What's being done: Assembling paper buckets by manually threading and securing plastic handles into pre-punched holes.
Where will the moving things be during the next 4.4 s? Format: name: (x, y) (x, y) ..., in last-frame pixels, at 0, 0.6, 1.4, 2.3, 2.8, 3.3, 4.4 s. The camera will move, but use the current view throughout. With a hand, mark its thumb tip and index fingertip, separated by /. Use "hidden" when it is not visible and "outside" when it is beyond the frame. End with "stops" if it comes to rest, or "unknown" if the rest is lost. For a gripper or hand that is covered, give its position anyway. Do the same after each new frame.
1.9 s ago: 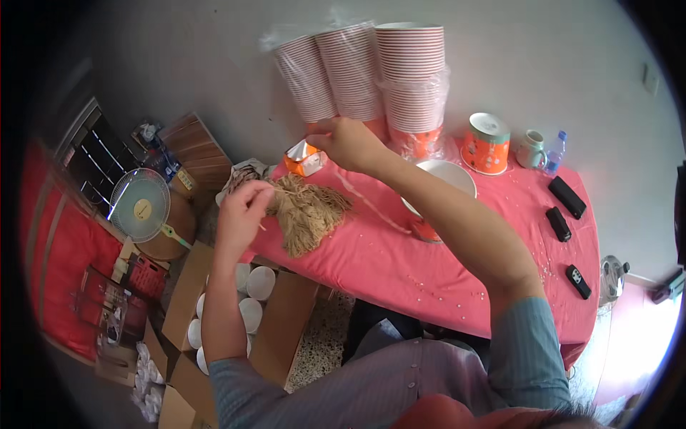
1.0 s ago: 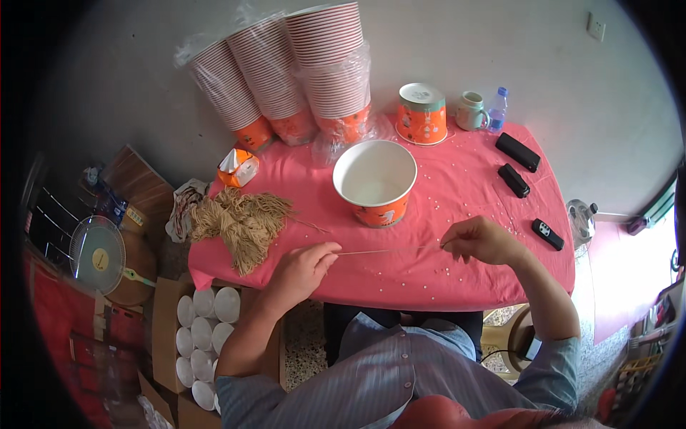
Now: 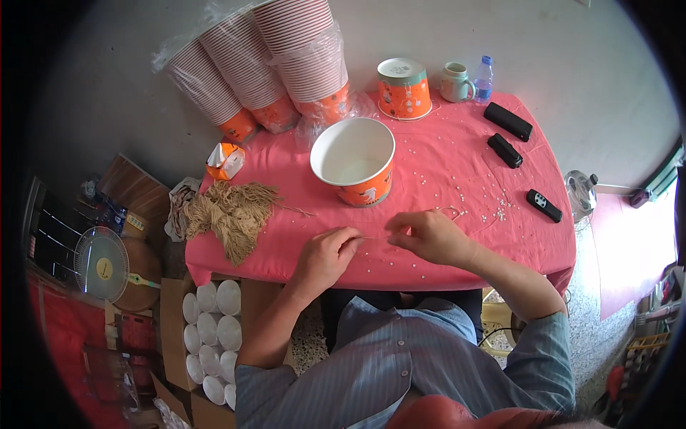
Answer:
orange paper bucket with white interior: (354, 162) (355, 161) (344, 162) (333, 159) (327, 159) (329, 156) (335, 153)
tan handle cord: (416, 226) (418, 218) (406, 194) (402, 194) (406, 196) (409, 197) (424, 198)
left hand: (360, 243)/(358, 236) (345, 204)/(342, 186) (350, 168)/(352, 158) (365, 180)/(361, 171) (356, 173)/(351, 168) (354, 171)/(349, 159) (358, 157)/(351, 160)
right hand: (395, 237)/(390, 225) (386, 189)/(383, 191) (361, 167)/(361, 167) (366, 168)/(367, 171) (368, 164)/(365, 168) (370, 164)/(365, 165) (367, 160)/(362, 162)

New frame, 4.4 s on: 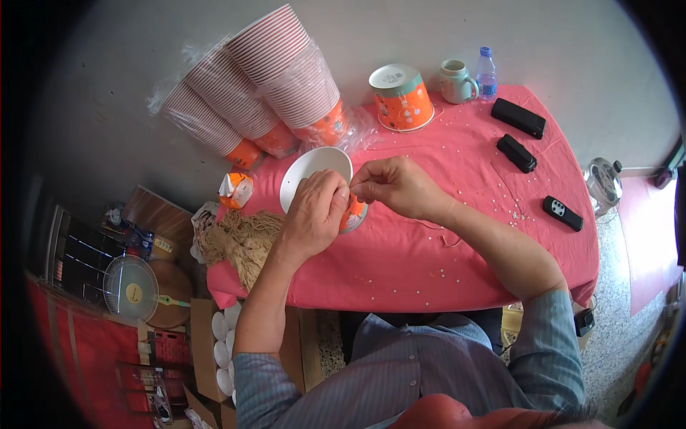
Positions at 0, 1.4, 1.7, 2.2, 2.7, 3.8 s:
orange paper bucket with white interior: (322, 188) (326, 188) (330, 189) (329, 192) (328, 199) (333, 197)
tan handle cord: (423, 224) (419, 224) (422, 226) (423, 226) (432, 217) (416, 200)
left hand: (346, 189)/(340, 193) (348, 204)/(343, 192) (352, 205)/(348, 191) (350, 193)/(353, 186) (333, 172)/(332, 167) (360, 171)/(364, 175)
right hand: (358, 190)/(354, 191) (367, 191)/(369, 189) (367, 192)/(368, 190) (364, 191)/(368, 189) (366, 187)/(363, 178) (378, 159)/(372, 157)

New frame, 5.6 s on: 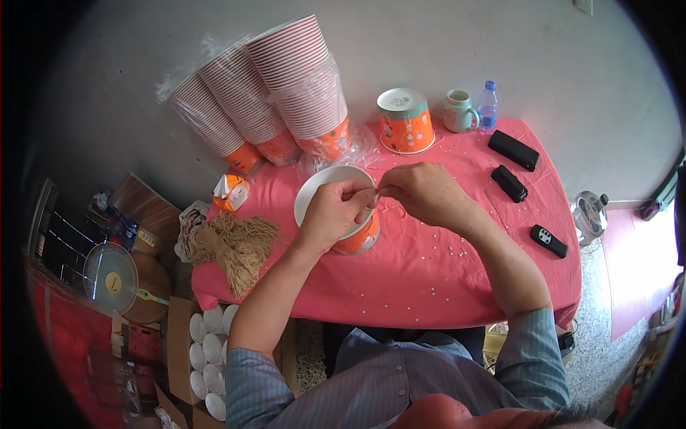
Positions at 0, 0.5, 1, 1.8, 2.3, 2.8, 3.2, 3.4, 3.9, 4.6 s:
tan handle cord: (382, 201) (379, 200) (382, 203) (386, 210) (387, 215) (380, 211) (386, 218) stops
left hand: (374, 192)/(377, 198) (372, 200)/(371, 195) (366, 198)/(367, 200) (368, 201)/(373, 202) (371, 203)/(373, 203) (367, 202)/(372, 201) (363, 200)/(367, 203) (363, 199)/(365, 202) (359, 202)/(364, 209) (360, 207)/(362, 218)
right hand: (388, 193)/(388, 190) (379, 190)/(385, 194) (381, 185)/(378, 184) (381, 198)/(370, 192) (378, 194)/(379, 188) (373, 195)/(373, 189) (377, 200)/(375, 196) stops

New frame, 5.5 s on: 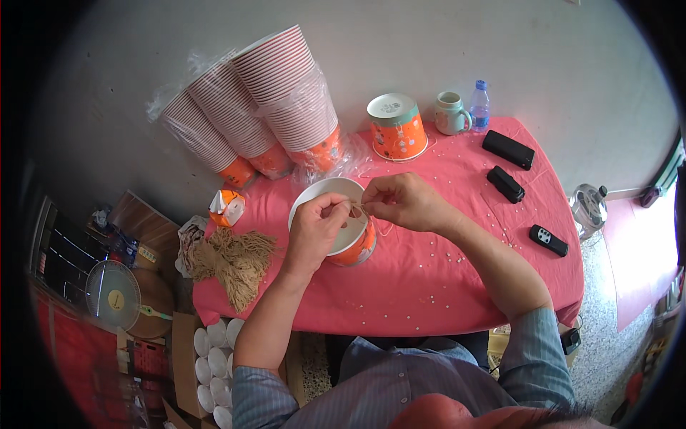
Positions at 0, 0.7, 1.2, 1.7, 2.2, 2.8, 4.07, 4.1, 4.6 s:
left hand: (346, 205)/(354, 207) (351, 205)/(357, 207) (354, 213)/(358, 213) (353, 210)/(358, 211) (359, 210)/(363, 212) stops

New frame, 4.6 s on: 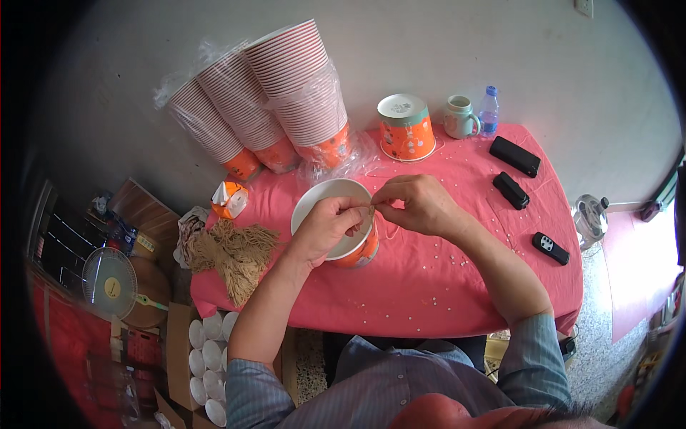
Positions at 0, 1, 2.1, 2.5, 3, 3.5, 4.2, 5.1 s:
tan handle cord: (385, 231) (376, 213) (380, 227) (382, 230) (385, 234) (377, 223) (386, 211) (432, 172)
left hand: (365, 211)/(372, 212) (360, 206)/(368, 209) (362, 221)/(357, 224) (367, 218)/(367, 226) (364, 214)/(364, 219) (364, 212)/(364, 216) (384, 213)/(383, 203) (373, 231)/(371, 217)
right hand: (383, 210)/(378, 202) (385, 215)/(378, 209) (386, 221)/(381, 216) (383, 224)/(379, 220) (384, 224)/(380, 219) (386, 221)/(386, 218) (389, 197)/(386, 200) (484, 141)/(453, 138)

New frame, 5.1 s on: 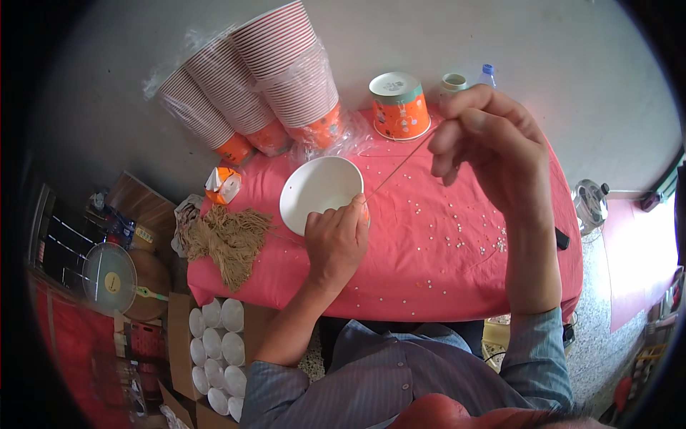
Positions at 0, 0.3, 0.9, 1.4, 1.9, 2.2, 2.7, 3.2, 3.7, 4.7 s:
orange paper bucket with white interior: (324, 199) (323, 199) (323, 199) (319, 204) (319, 204) (319, 204) (319, 204) (328, 203) (359, 193) (399, 190)
tan handle cord: (420, 146) (449, 139) (457, 151) (389, 206) (371, 212) (351, 211) (350, 221) (355, 202) (362, 192) (452, 212)
left hand: (364, 211)/(362, 197) (363, 210)/(361, 210) (360, 210)/(359, 219) (353, 205)/(348, 197) (347, 196)/(352, 200) (342, 205)/(347, 211) (344, 225)/(342, 220) (290, 189)/(287, 184) (320, 202)/(319, 189) (353, 200)/(342, 191)
right hand: (476, 112)/(442, 109) (529, 112)/(501, 88) (581, 88)/(564, 68) (397, 161)/(396, 155) (373, 195)/(368, 182) (359, 214)/(347, 192) (362, 221)/(359, 215) (367, 206)/(362, 198) (363, 195)/(362, 189) (364, 185)/(364, 178)

